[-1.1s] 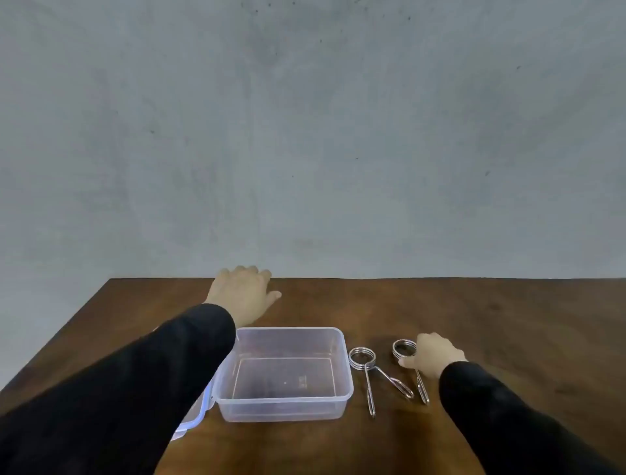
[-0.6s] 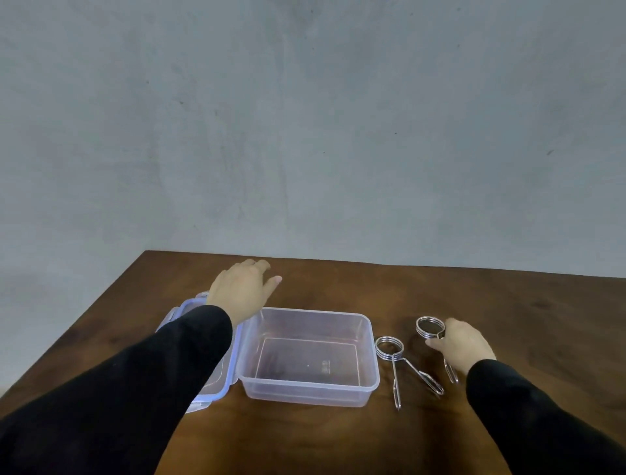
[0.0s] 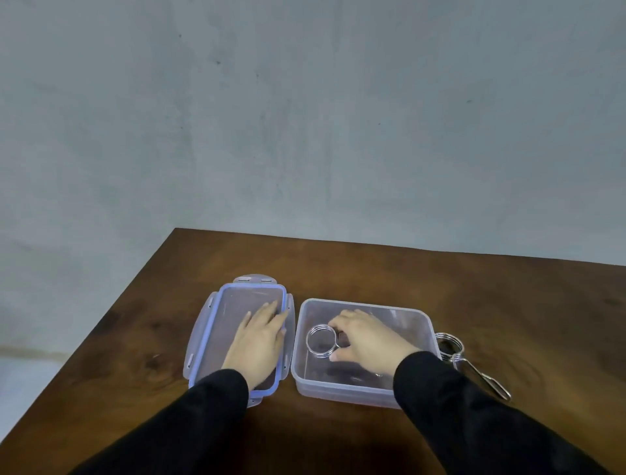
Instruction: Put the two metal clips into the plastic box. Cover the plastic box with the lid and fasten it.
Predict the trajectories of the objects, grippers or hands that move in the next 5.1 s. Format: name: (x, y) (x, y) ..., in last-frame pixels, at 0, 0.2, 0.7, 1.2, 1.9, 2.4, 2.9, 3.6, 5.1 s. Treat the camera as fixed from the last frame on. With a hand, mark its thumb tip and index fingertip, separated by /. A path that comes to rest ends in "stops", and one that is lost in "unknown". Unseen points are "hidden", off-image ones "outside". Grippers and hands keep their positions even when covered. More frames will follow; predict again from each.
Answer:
metal spring clip: (337, 345) (331, 348) (324, 351) stops
metal spring clip: (464, 361) (464, 361) (464, 361) (453, 363) (460, 313) (335, 332) (324, 349) (326, 349) (316, 349)
left hand: (279, 326)/(286, 307) (281, 330)/(287, 311) (280, 331)/(286, 313) (280, 338)/(287, 317) (283, 334)/(288, 314) (284, 333)/(274, 311) (283, 333)/(273, 312) (282, 333)/(273, 312) (261, 393)/(246, 389)
right hand: (330, 354)/(328, 326) (322, 356)/(321, 330) (315, 354)/(316, 321) (435, 348)/(465, 351) (448, 312)/(460, 318) (324, 339)/(330, 320) (316, 355)/(318, 340) (317, 360)/(319, 334) (294, 336)/(294, 324)

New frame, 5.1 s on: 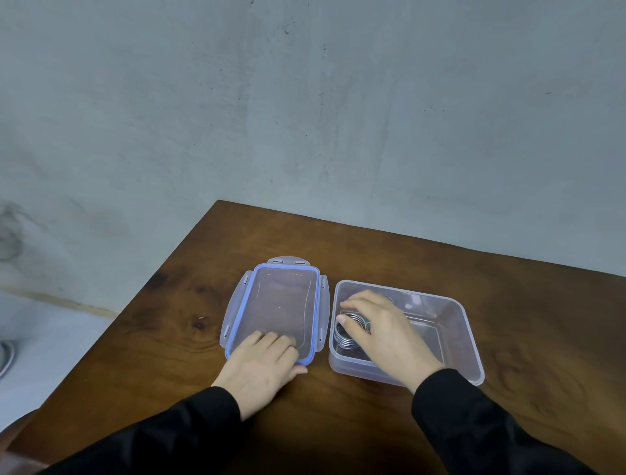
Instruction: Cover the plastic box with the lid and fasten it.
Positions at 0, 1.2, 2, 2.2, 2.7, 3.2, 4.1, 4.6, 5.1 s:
metal spring clip: (356, 330) (375, 330) stops
clear lid with blue rim: (277, 312) (420, 248) (407, 326) (406, 324) (401, 326) (405, 329) (402, 328) stops
left hand: (303, 364)/(286, 359) (330, 177)/(339, 209) (338, 290)/(329, 314) (337, 289)/(333, 314) (334, 291)/(331, 314) (342, 308)/(334, 285) (387, 381)/(374, 330) (382, 369)/(374, 329) (384, 374)/(375, 329)
right hand: (342, 315)/(341, 303) (516, 266)/(497, 282) (484, 330)/(477, 345) (481, 332)/(476, 344) (475, 331)/(471, 338) (471, 337)/(476, 320) (415, 303)/(415, 282) (407, 296)/(409, 285) (406, 295)/(406, 281)

